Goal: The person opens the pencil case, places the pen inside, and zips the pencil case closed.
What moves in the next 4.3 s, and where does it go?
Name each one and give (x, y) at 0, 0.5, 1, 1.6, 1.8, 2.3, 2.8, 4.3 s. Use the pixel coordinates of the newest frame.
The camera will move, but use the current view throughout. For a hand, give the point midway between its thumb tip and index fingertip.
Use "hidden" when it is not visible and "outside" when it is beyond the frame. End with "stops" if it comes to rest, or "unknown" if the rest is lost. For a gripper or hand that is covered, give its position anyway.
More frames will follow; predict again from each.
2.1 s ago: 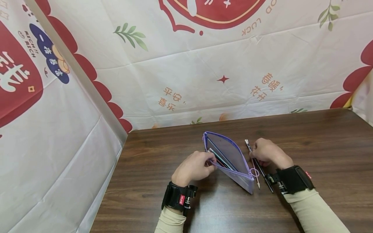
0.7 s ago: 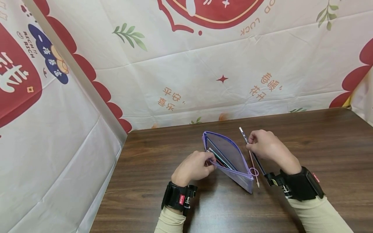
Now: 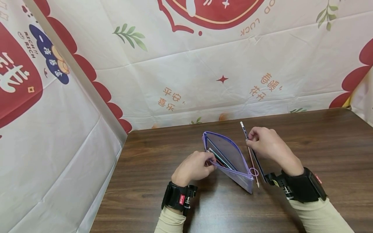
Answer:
black pencil with white eraser: (254, 152) (253, 149) (253, 147) (253, 140) (253, 140) (254, 136) (257, 129) (246, 134)
right hand: (254, 141) (255, 139) (256, 137) (257, 129) (258, 128) (259, 125) (263, 120) (252, 128)

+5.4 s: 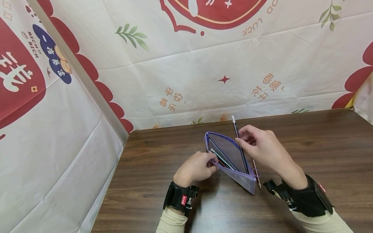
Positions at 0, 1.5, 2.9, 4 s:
right hand: (243, 140) (239, 145) (248, 140) (253, 146)

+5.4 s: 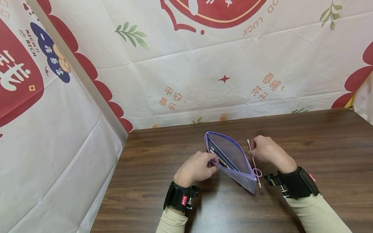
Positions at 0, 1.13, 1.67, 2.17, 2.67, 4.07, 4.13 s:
red pencil with white eraser: (254, 164) (254, 164) (254, 164) (254, 163) (254, 162) (251, 150) (251, 149)
right hand: (257, 154) (258, 157) (258, 157) (257, 157) (256, 156) (254, 144) (254, 144)

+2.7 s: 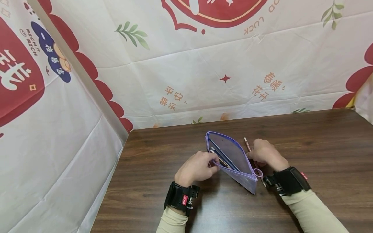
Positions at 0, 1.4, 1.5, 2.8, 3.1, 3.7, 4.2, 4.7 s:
red pencil with white eraser: (255, 162) (251, 150) (251, 149) (251, 143) (252, 139) (257, 131) (260, 126) (262, 122)
right hand: (257, 156) (255, 144) (255, 144) (256, 137) (258, 134) (264, 127) (267, 123) (270, 121)

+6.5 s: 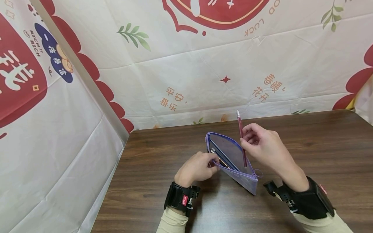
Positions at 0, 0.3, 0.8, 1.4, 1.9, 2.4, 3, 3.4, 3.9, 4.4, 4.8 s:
purple mesh pencil case: (233, 163) (232, 163) (232, 163) (232, 162) (233, 163) (233, 163) (233, 163) (235, 162) (228, 158) (223, 153) (223, 153)
red pencil with white eraser: (242, 140) (241, 142) (240, 146) (239, 149) (238, 149) (227, 156) (227, 156) (227, 156) hidden hidden hidden
right hand: (248, 139) (247, 141) (245, 143) (243, 146) (242, 148) (243, 147) (250, 147) (263, 153) (264, 154) (257, 153) (253, 151)

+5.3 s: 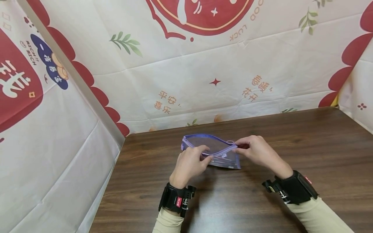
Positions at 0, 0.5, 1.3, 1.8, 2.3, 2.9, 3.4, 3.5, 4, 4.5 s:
left hand: (217, 154) (226, 154) (236, 145) (235, 148) (233, 148) (231, 148) (227, 148) (225, 148) (220, 149) (216, 148)
right hand: (239, 150) (239, 149) (238, 151) (238, 152) (239, 153) (241, 153) (243, 153) (244, 152) (246, 152) (248, 152)

